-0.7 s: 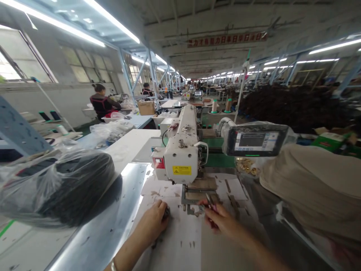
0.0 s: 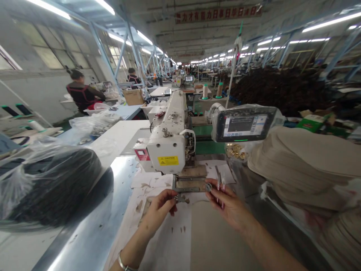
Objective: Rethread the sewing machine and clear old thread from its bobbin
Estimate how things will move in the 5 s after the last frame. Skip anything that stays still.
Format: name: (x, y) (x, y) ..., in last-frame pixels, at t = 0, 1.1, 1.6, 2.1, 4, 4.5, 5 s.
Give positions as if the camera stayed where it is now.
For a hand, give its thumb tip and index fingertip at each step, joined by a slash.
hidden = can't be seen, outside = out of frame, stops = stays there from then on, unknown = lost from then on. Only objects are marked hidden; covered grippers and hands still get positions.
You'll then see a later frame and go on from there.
red-handled thread snips: (220, 187) (224, 195) (223, 194) (222, 195) hidden (210, 176) (244, 208)
small silver bobbin: (208, 187) (218, 190) (217, 190) (216, 191) hidden (214, 205) (214, 205)
dark metal bobbin case: (176, 199) hidden hidden hidden hidden (164, 209) (166, 216)
left hand: (177, 201)/(178, 199) (166, 213)/(174, 207) unknown
right hand: (212, 190)/(209, 183) (219, 185)/(212, 189) (218, 185)/(213, 190) (216, 187)/(211, 191) (188, 166)/(187, 165) (210, 173)/(207, 173) (237, 211)/(232, 211)

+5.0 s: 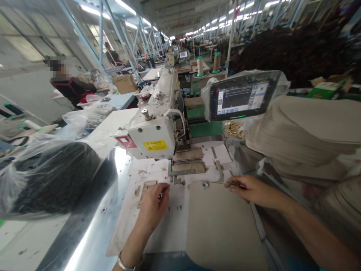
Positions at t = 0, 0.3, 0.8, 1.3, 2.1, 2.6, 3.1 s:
red-handled thread snips: (237, 184) (225, 184) (236, 175) (242, 169) hidden hidden hidden
left hand: (167, 190)/(170, 190) (201, 194)/(207, 184) (198, 200)/(204, 194) (200, 197)/(203, 200) (198, 205)/(204, 207) (198, 213)/(207, 210) (199, 221)/(211, 213)
right hand: (230, 188)/(225, 188) (217, 182)/(214, 184) (224, 173)/(222, 175) (237, 165)/(235, 173) (240, 136)/(233, 134) (220, 120)/(216, 118) (218, 120)/(215, 119)

